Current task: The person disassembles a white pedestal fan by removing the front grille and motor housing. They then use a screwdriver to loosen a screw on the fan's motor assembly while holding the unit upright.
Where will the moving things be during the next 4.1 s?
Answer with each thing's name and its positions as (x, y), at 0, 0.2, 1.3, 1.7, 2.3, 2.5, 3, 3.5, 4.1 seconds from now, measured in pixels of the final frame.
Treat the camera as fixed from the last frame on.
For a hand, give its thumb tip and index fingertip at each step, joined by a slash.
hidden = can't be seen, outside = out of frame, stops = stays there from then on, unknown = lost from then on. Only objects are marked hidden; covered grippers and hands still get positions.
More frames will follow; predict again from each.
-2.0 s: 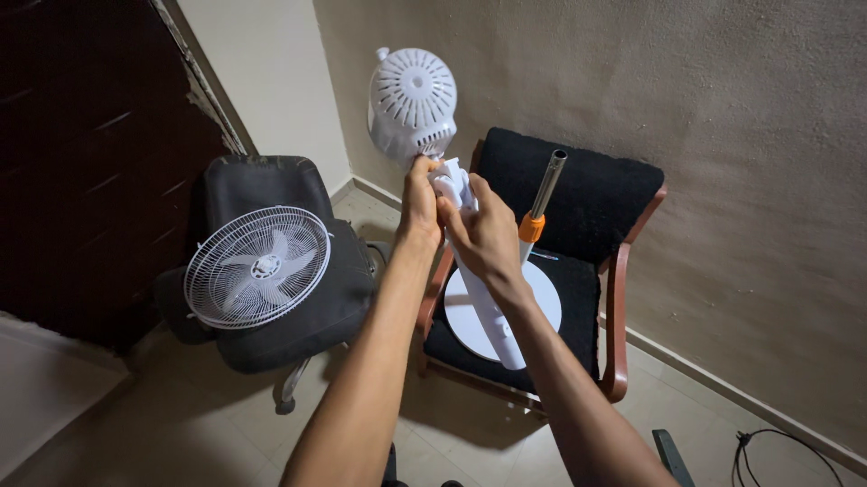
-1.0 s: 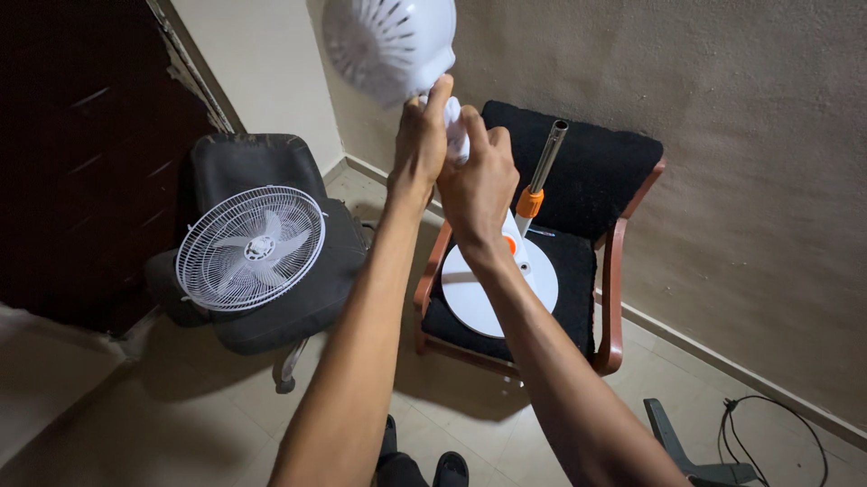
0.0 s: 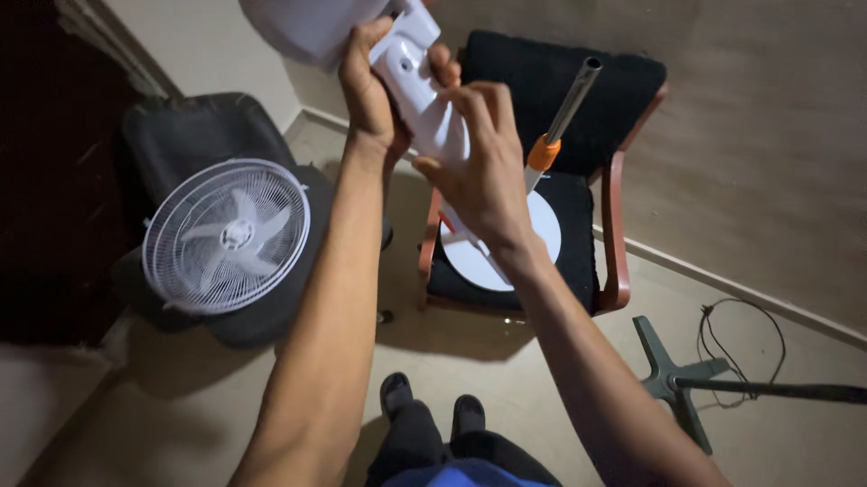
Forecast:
white fan motor housing with control column: (404, 61) (408, 76) (410, 268) (364, 290) (395, 261) (416, 232) (425, 216) (404, 224) (411, 231)
fan stand with round white base and metal pole: (507, 233) (507, 233) (507, 233) (507, 233) (507, 233) (507, 233) (468, 236) (502, 252) (511, 274)
left hand: (379, 20)/(431, 33) (387, 39)/(428, 54) (399, 251)/(406, 235) (345, 273)/(350, 257) (384, 236)/(397, 239) (409, 205)/(418, 208) (421, 188)/(428, 191) (398, 199)/(402, 201) (407, 206)/(413, 209)
right hand: (419, 163)/(445, 91) (420, 174)/(444, 107) (438, 304)/(445, 274) (401, 313)/(402, 284) (431, 276)/(438, 255) (485, 200)/(506, 179) (506, 129)/(509, 145) (595, 149)/(586, 169) (590, 167)/(581, 186)

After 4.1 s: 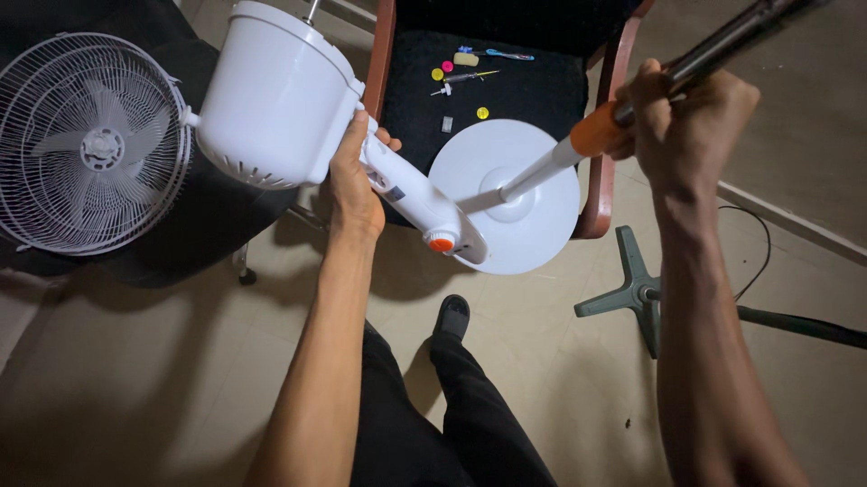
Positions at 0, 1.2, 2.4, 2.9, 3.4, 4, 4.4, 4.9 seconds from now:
white fan motor housing with control column: (371, 152) (442, 129) (395, 114) (382, 103) (383, 113) (400, 101) (457, 142) (604, 271)
fan stand with round white base and metal pole: (505, 195) (505, 156) stops
screw with white knob head: (443, 91) (443, 91) (443, 91) (449, 88) (442, 90) (429, 123) (476, 205) (735, 430)
left hand: (362, 114)/(372, 114) (439, 83)/(445, 88) (393, 91)/(400, 95) (383, 81)/(393, 84) (381, 88)/(389, 93) (416, 111)/(418, 96) (474, 144)/(477, 118) (635, 274)/(632, 250)
right hand: (658, 61)/(633, 93) (529, 157)/(547, 132) (459, 126)/(456, 109) (457, 124)/(451, 101) (450, 109)/(448, 98) (460, 138)/(462, 130) (504, 181)/(525, 166) (680, 309)/(694, 283)

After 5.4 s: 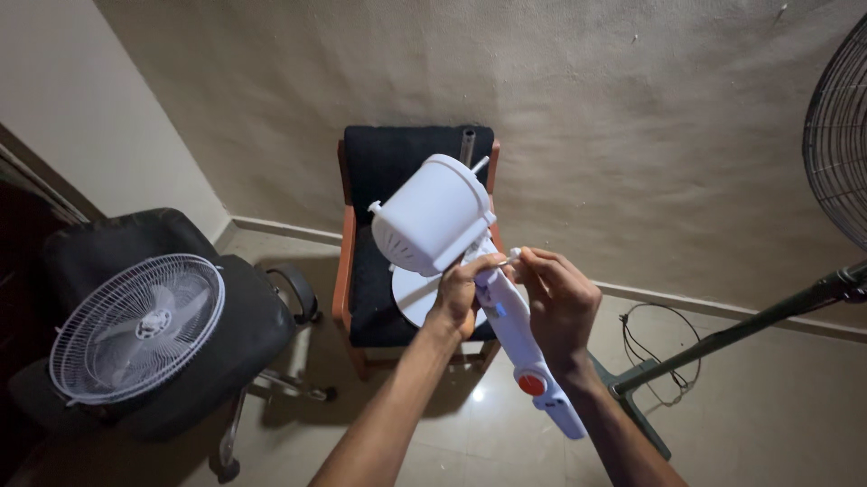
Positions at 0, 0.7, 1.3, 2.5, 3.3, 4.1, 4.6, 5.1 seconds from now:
white fan motor housing with control column: (481, 260) (497, 250) (519, 257) (525, 247) (518, 235) (527, 254) (535, 239) (523, 249)
screw with white knob head: (511, 257) (520, 247) (537, 254) (538, 242) (546, 247) (543, 264) (551, 252) (541, 260)
left hand: (499, 257)/(505, 263) (510, 239)/(513, 239) (531, 238)/(535, 245) (546, 206)/(540, 215) (536, 244)/(513, 249) (552, 288)/(508, 244) (562, 280)/(518, 242) (546, 293)/(506, 256)
right hand: (520, 266)/(523, 252) (527, 258)/(532, 245) (550, 288)/(544, 255) (546, 244)/(541, 246) (550, 252)/(549, 250) (549, 268)/(548, 261) (557, 253)/(552, 249) (548, 270)/(548, 256)

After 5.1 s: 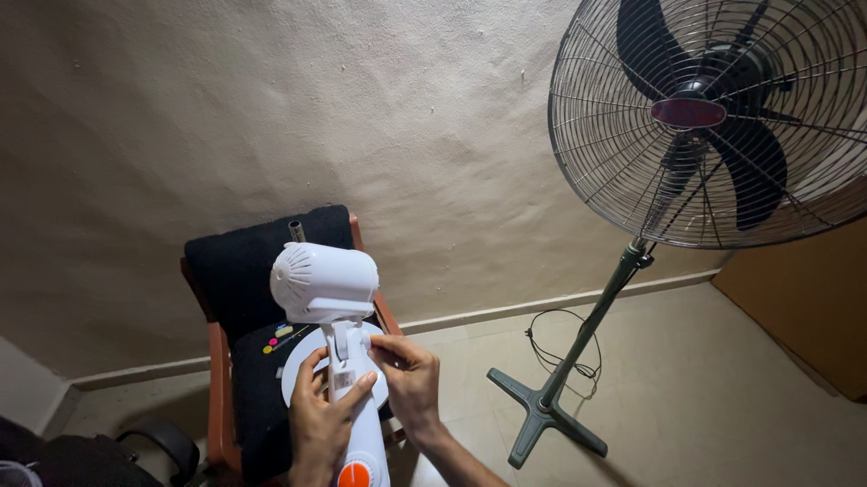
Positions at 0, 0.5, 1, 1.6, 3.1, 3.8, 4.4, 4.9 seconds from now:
white fan motor housing with control column: (345, 341) (339, 329) (335, 329) (333, 316) (327, 299) (324, 312) stops
screw with white knob head: (367, 344) (359, 331) (356, 330) (356, 311) (346, 295) (345, 308) stops
left hand: (372, 376)/(336, 350) (368, 365)/(330, 340) (365, 368)/(328, 334) (366, 354)/(323, 322) (346, 338)/(321, 293) (347, 349)/(310, 315) (346, 350)/(289, 300) (345, 356)/(299, 307)
right hand: (372, 353)/(370, 339) (361, 335)/(364, 336) (356, 330)/(363, 326) (354, 303)/(362, 315) (340, 299)/(349, 288) (343, 293)/(347, 306) (345, 316)/(348, 291) (339, 308)/(339, 323)

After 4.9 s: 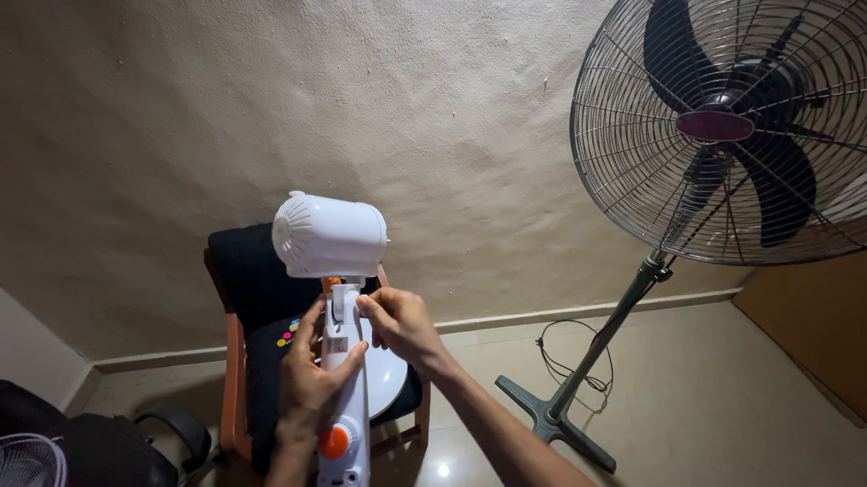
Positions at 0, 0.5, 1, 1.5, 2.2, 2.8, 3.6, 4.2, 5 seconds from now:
white fan motor housing with control column: (343, 306) (339, 318) (329, 322) (332, 327) (332, 331) (333, 327) stops
screw with white knob head: (362, 306) (356, 317) (345, 324) (349, 324) (348, 327) (348, 328) (347, 326) (349, 325) (356, 326)
left hand: (363, 348)/(322, 298) (355, 357)/(318, 306) (344, 351)/(313, 314) (347, 362)/(314, 329) (354, 362)/(318, 330) (345, 366)/(319, 323) (348, 360)/(319, 323) (349, 363)/(323, 322) (354, 364)/(328, 324)
right hand: (361, 301)/(360, 316) (355, 306)/(360, 334) (335, 327)/(350, 317) (347, 307)/(352, 339) (349, 314)/(355, 344) (344, 330)/(360, 337) (340, 324)/(360, 337) (340, 330)/(356, 329) (354, 315)/(360, 343)

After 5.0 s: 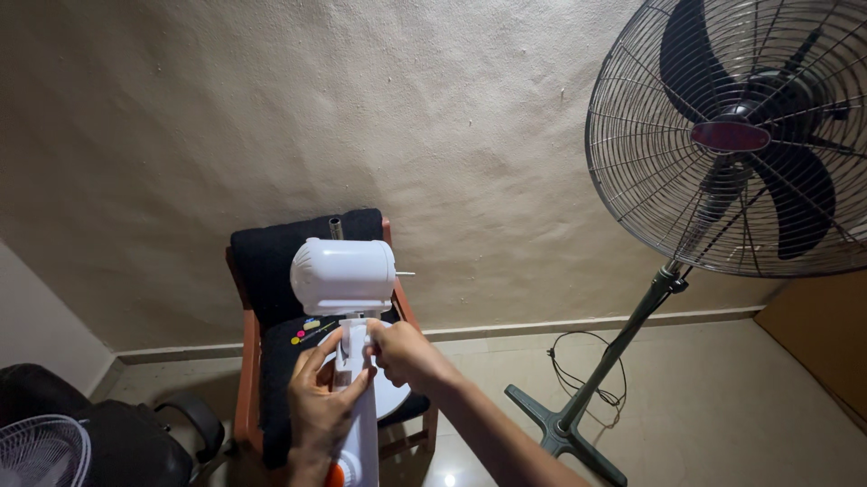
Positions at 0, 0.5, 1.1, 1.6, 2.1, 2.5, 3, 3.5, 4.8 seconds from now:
white fan motor housing with control column: (354, 333) (348, 331) (360, 336) (353, 340) (351, 344) (348, 350) (352, 357) (354, 377) (364, 428)
screw with white knob head: (370, 334) (362, 332) (378, 334) (369, 340) (363, 342) (360, 344) (363, 358) (366, 369) (382, 420)
left hand: (366, 372)/(343, 331) (365, 368)/(338, 330) (371, 372)/(348, 331) (370, 373)/(344, 333) (367, 375)/(341, 341) (362, 379)/(339, 346) (365, 388)/(341, 353) (365, 399)/(343, 367) (378, 465)/(353, 420)
right hand: (369, 324)/(373, 352) (354, 335)/(375, 337) (380, 320)/(381, 352) (360, 349)/(375, 346) (353, 343)/(379, 348) (352, 343)/(374, 357) (356, 361)/(375, 362) (357, 365)/(378, 384) (380, 410)/(386, 446)

